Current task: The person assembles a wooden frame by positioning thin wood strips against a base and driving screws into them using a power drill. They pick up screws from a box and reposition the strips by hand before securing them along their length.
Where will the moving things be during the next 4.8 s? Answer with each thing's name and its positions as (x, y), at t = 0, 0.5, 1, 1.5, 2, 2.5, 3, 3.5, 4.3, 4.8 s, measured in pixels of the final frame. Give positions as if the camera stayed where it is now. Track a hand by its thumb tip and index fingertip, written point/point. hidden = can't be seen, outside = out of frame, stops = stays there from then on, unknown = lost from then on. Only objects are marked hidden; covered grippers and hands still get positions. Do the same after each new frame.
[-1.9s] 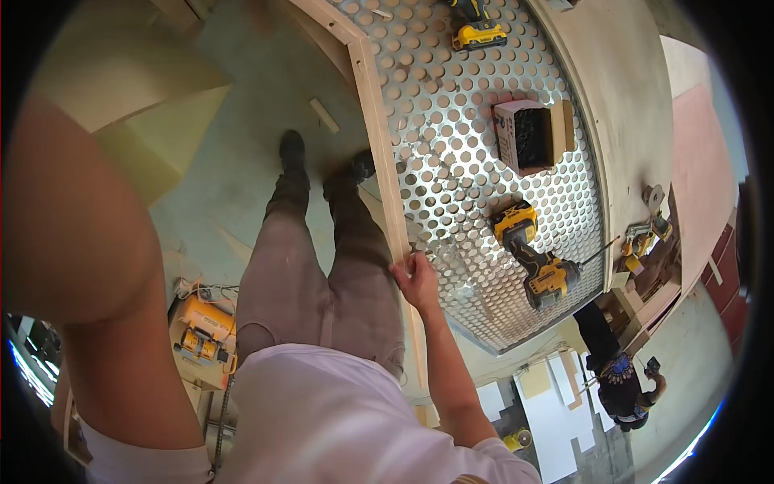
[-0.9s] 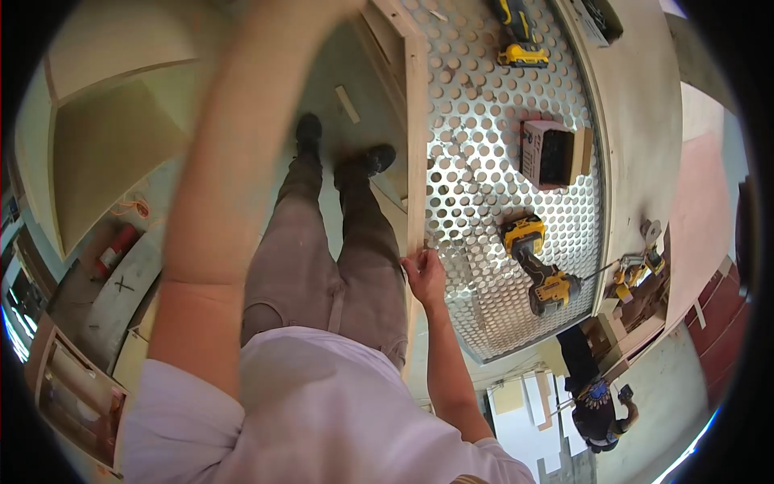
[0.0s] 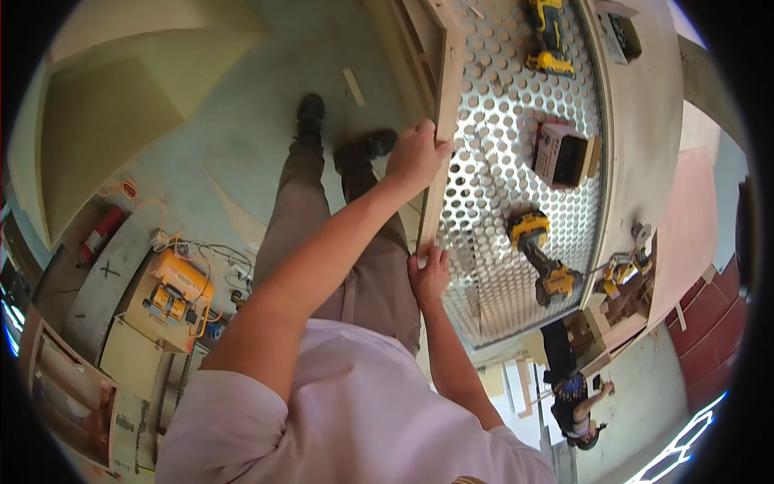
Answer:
long thin wood strip: (433, 203) (433, 215) (432, 224) (431, 208) (431, 196) (421, 208) (422, 209) (432, 207) (434, 187) (435, 171)
left hand: (449, 147)/(430, 137) (440, 201)/(427, 203) (437, 202)/(422, 206) (432, 228)/(425, 230) (448, 216)/(431, 218) (599, 434)/(575, 448) (598, 426)/(592, 435) (458, 94)/(432, 64) (449, 100)/(439, 83) (460, 61)/(441, 42)
right hand: (414, 258)/(429, 251) (415, 258)/(431, 254) (414, 260)/(430, 256) (411, 261)/(429, 255) (412, 260)/(428, 255) (410, 261)/(428, 254) (411, 261)/(429, 254) (413, 255)/(429, 253) (422, 217)/(434, 216) (422, 214)/(436, 210)

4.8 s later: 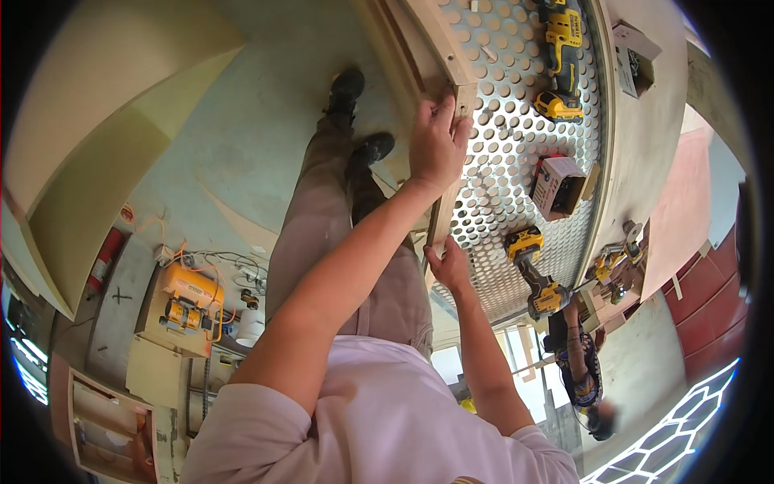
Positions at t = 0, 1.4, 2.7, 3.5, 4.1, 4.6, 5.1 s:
yellow and black impact driver: (536, 280) (536, 280) (536, 280) (536, 280) (542, 299) (534, 255) (535, 235)
long thin wood strip: (441, 223) (451, 215) (466, 238) (458, 243) (451, 246) (447, 246) (444, 243)
left hand: (471, 122)/(451, 97) (472, 121)/(448, 99) (469, 134)/(447, 108) (472, 130)/(448, 102) (468, 145)/(451, 121) (470, 134)/(449, 114) (469, 135)/(448, 111)
right hand: (427, 247)/(440, 240) (426, 244)/(443, 239) (457, 267)/(451, 272) (435, 279)/(458, 275) (544, 288)/(541, 283) (515, 256)/(526, 242) (510, 237)/(527, 217)

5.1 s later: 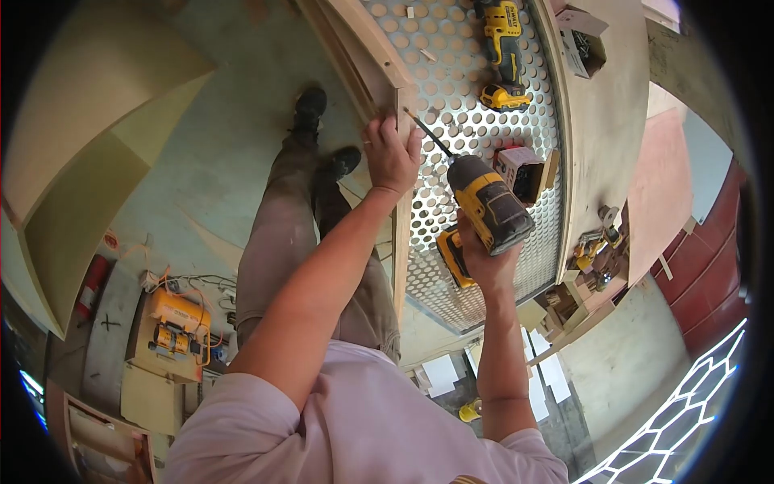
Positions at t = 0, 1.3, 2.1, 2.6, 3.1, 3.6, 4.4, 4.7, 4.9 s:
yellow and black impact driver: (483, 218) (480, 196) (487, 224) (508, 237) (487, 235) stops
long thin wood strip: (402, 240) (401, 238) (401, 238) (413, 239) (417, 245) (403, 222) (407, 221) (407, 221) (407, 228)
left hand: (416, 134)/(393, 114) (409, 130)/(394, 110) (410, 130)/(393, 111) (416, 127)/(394, 112) (413, 123)/(394, 103) (413, 128)/(383, 100) (422, 124)/(389, 96) stops
right hand: (458, 223)/(473, 202) (461, 219)/(466, 187) (466, 243)/(474, 218) (482, 234)/(490, 223) (459, 240)/(475, 231) (392, 239)/(412, 218) (393, 236)/(415, 215) (392, 238)/(416, 219) (393, 244)/(407, 240)

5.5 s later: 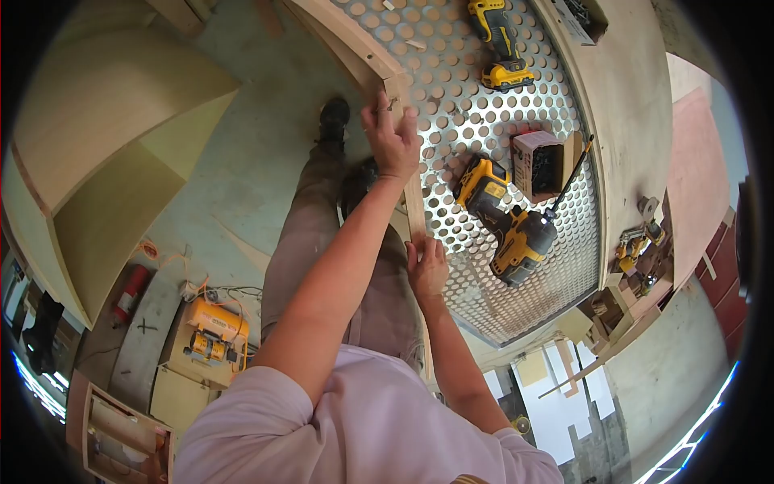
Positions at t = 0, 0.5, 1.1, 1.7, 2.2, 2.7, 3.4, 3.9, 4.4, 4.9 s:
long thin wood strip: (417, 223) (416, 219) (418, 242) (419, 258) (421, 265) (420, 265) (422, 267) (421, 269) (421, 272) (420, 250)
left hand: (413, 112)/(380, 89) (412, 114)/(383, 94) (412, 138)/(391, 123) (409, 137)/(390, 120) (410, 135)/(390, 119) (410, 136)/(391, 118) (410, 136)/(391, 118) (410, 135)/(390, 119) (410, 136)/(390, 119) (423, 136)/(390, 122)
right hand: (411, 244)/(422, 243) (411, 243)/(419, 239) (412, 266)/(425, 260) (414, 279)/(425, 277) (414, 292)/(427, 287) (416, 292)/(427, 289) (417, 293)/(429, 287) (415, 295)/(428, 292) (416, 302)/(430, 297) (417, 294)/(429, 294)

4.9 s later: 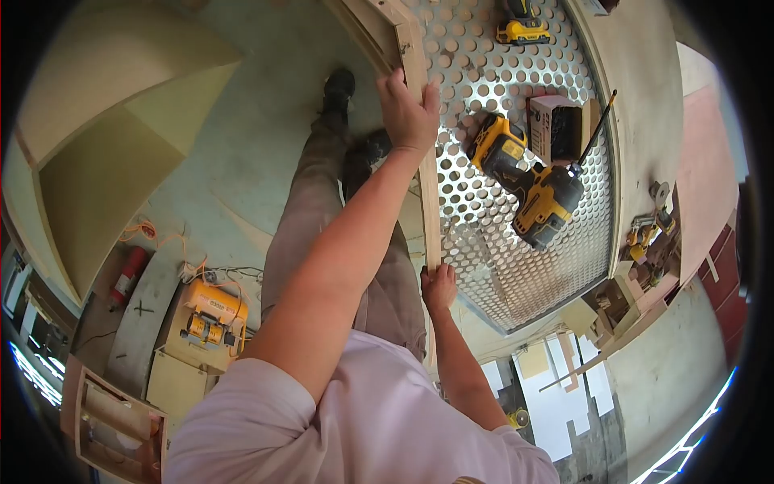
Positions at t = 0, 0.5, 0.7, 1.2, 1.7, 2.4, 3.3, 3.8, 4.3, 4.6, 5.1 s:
long thin wood strip: (431, 215) (430, 210) (430, 209) (430, 204) (430, 206) (428, 205) (429, 206) (429, 203) (432, 199) (433, 200) (432, 194)
left hand: (437, 86)/(402, 70) (433, 85)/(403, 71) (426, 82)/(403, 70) (423, 81)/(404, 69) (422, 82)/(402, 67) (422, 82)/(402, 67) (423, 83)/(401, 68) (421, 82)/(402, 67) (425, 80)/(406, 68) (425, 78)/(399, 60) (429, 78)/(394, 55)

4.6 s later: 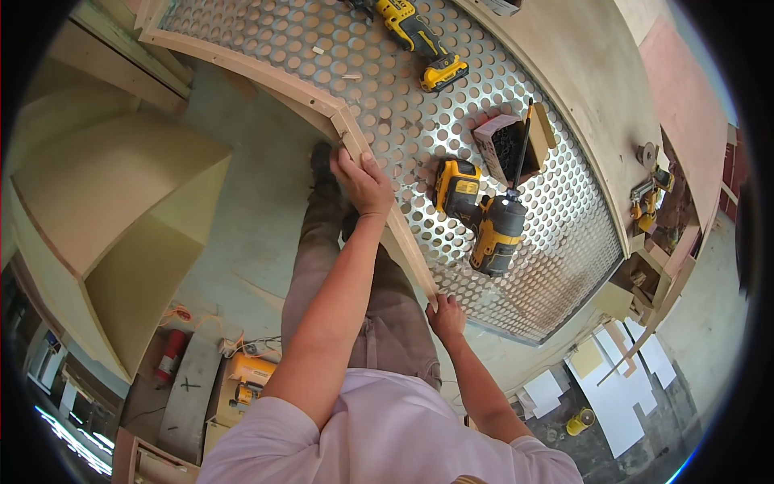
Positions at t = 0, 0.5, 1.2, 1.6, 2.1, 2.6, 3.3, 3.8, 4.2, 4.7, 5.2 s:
long thin wood strip: (411, 252) (409, 246) (404, 256) (414, 304) (401, 258) (408, 260) (422, 263) (418, 241) (416, 234) (416, 239) (418, 254)
small dark screw: (343, 133) (343, 133) (343, 133) (343, 133) (346, 133) (426, 140) (543, 163) hidden hidden hidden hidden
left hand: (367, 155)/(343, 145) (371, 152)/(338, 142) (378, 153)/(338, 144) (377, 154)/(340, 143) (385, 154)/(346, 139) (382, 156)/(348, 141) (370, 151)/(342, 142) stops
right hand: (430, 306)/(438, 300) (426, 303)/(438, 299) (437, 258)/(451, 264) (358, 191)/(374, 189) (338, 141)/(350, 143) (356, 151)/(363, 157) (545, 166)/(539, 169) outside outside (545, 58)/(540, 63) (543, 78)/(535, 84)

